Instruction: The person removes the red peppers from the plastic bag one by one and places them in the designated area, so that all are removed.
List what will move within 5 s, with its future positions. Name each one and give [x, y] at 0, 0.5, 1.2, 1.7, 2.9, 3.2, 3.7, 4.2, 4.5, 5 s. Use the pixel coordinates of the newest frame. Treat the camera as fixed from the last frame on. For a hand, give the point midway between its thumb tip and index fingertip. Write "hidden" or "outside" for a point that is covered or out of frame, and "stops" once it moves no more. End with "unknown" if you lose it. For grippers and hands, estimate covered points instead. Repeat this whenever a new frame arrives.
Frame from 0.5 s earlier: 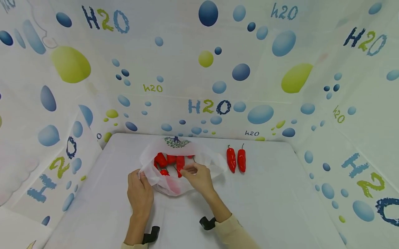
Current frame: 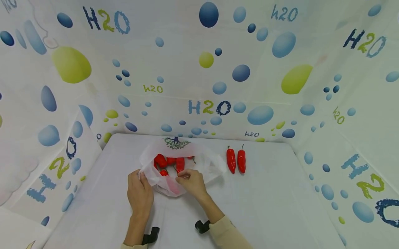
red pepper: [170, 181] [170, 181] [168, 180] [169, 179] [177, 172] [180, 171] [184, 170] [190, 167] [194, 163] [202, 159]
right hand: [172, 177] [171, 179] [166, 185] [167, 185] [175, 178] [177, 175] [180, 170] [186, 167] [191, 164] [198, 161]

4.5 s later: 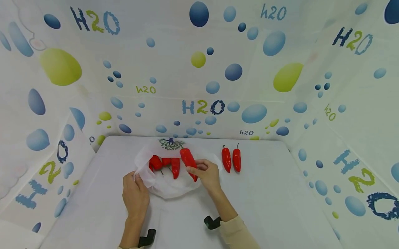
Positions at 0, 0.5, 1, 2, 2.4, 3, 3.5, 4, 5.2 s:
red pepper: [189, 163] [196, 159] [202, 158] [213, 157] [217, 157] [225, 157] [231, 158] [237, 158] [243, 159]
right hand: [186, 164] [193, 161] [199, 159] [210, 158] [215, 157] [222, 158] [228, 159] [234, 158] [239, 160]

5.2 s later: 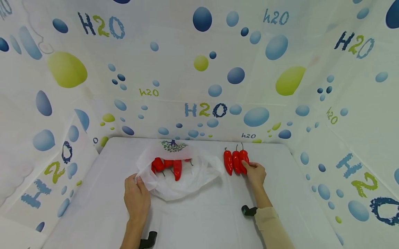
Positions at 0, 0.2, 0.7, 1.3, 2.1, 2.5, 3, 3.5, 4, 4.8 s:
right hand: [241, 162] [241, 163] [241, 165] [242, 164] [243, 158] [236, 155] [225, 154] [214, 157] [208, 159] [193, 165]

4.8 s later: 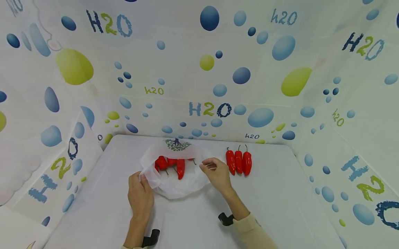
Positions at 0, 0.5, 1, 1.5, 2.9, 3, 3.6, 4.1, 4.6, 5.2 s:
right hand: [197, 164] [188, 168] [181, 171] [179, 173] [180, 174] [180, 173] [178, 170] [179, 171] [179, 168] [182, 171]

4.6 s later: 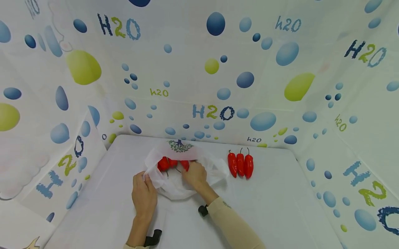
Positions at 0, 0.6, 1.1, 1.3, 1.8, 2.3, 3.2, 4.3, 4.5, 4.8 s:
red pepper: [185, 165] [188, 165] [189, 164] [190, 163] [193, 162] [195, 161] [203, 160] [220, 155] [225, 153] [230, 152]
right hand: [182, 169] [184, 172] [186, 173] [187, 173] [191, 172] [194, 173] [201, 171] [219, 165] [223, 164] [228, 162]

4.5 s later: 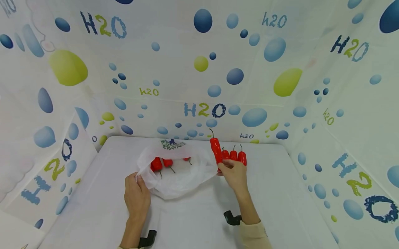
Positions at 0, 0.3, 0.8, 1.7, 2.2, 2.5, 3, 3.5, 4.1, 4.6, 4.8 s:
red pepper: [217, 151] [222, 149] [226, 150] [235, 152] [242, 155] [245, 156] [248, 158] [250, 160] stops
right hand: [216, 161] [221, 160] [224, 160] [233, 161] [238, 164] [241, 165] [244, 167] [246, 169] stops

